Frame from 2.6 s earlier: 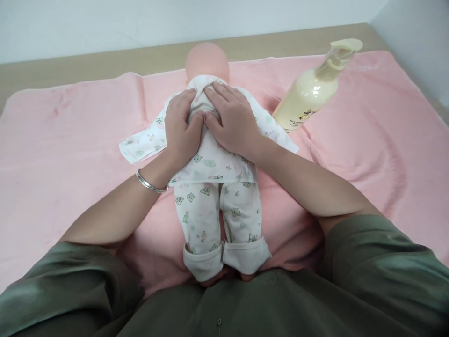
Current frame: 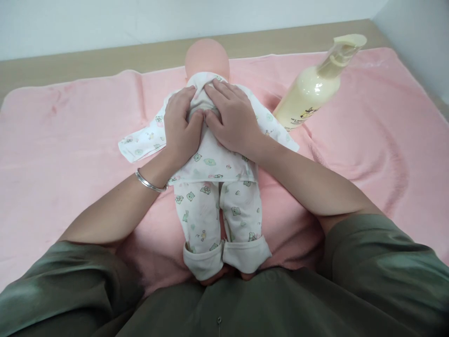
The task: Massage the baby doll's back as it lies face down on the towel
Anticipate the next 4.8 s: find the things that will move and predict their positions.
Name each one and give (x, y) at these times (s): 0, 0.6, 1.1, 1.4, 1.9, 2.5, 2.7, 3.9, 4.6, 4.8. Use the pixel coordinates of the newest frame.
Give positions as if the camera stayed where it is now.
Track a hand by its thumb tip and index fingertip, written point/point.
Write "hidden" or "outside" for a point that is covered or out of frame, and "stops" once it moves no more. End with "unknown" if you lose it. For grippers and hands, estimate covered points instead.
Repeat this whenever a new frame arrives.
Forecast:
right hand: (199, 116)/(193, 85) (201, 108)/(195, 84) (200, 110)/(194, 85) (201, 108)/(195, 85) (200, 108)/(195, 85) (207, 109)/(202, 85) (204, 107)/(200, 85) (202, 111)/(196, 86) (208, 110)/(203, 84) (203, 108)/(196, 85)

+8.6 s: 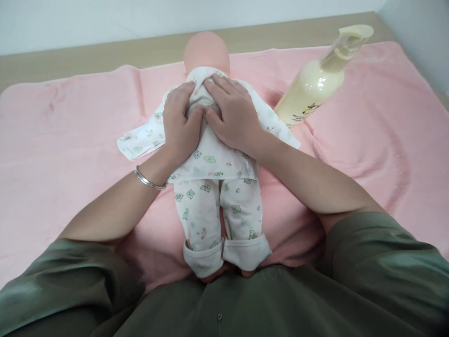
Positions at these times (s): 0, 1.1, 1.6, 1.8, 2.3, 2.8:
right hand: (203, 105)/(200, 79) (208, 113)/(205, 87) (212, 103)/(209, 79) (220, 89)/(210, 68) outside outside/(292, 41)

